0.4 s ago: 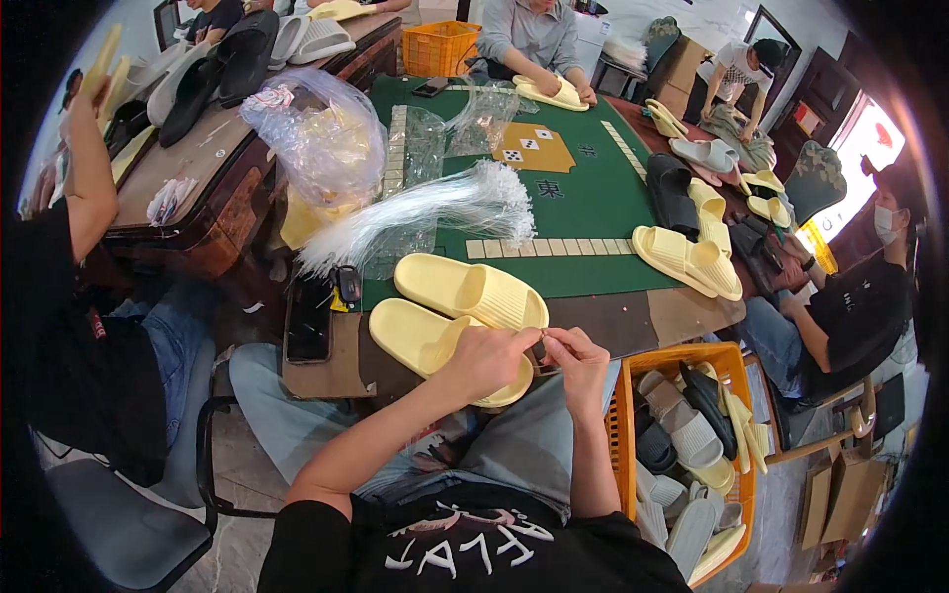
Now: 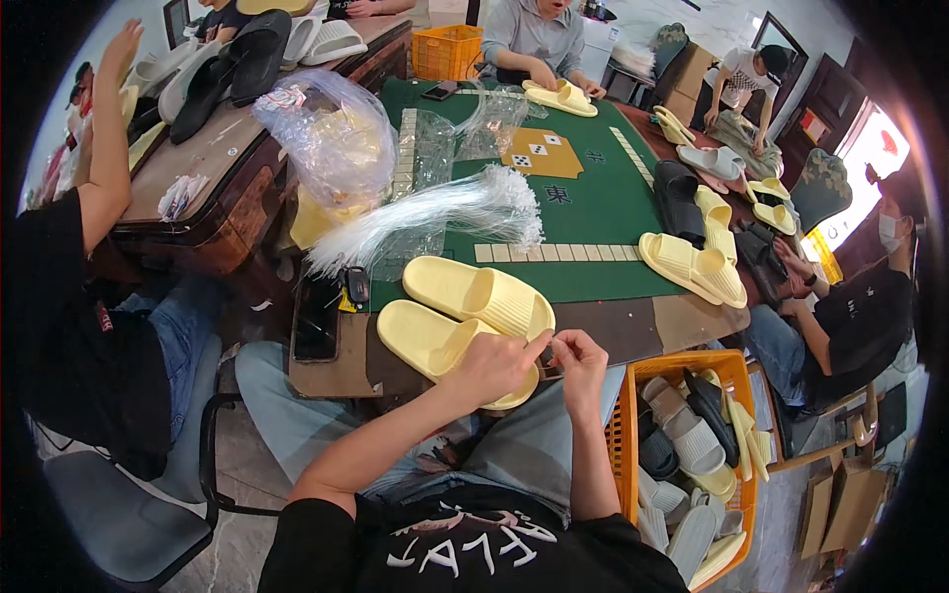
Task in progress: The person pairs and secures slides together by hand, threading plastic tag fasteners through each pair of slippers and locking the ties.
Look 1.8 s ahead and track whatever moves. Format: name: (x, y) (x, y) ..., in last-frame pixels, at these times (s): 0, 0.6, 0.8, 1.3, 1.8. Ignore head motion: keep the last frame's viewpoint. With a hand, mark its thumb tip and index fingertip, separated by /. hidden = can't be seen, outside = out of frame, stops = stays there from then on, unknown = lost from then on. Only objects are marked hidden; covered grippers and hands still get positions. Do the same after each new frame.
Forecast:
pair of pale yellow slides: (469, 328) (469, 328) (469, 328) (472, 329) (315, 14)
left hand: (523, 358)/(544, 330) (524, 360)/(542, 331) (519, 347)/(544, 320) (480, 326)/(487, 313) (300, 2)/outside
right hand: (556, 340)/(553, 341) (551, 341)/(547, 346) (556, 340)/(551, 343) (603, 320)/(589, 320) (598, 325)/(587, 326)

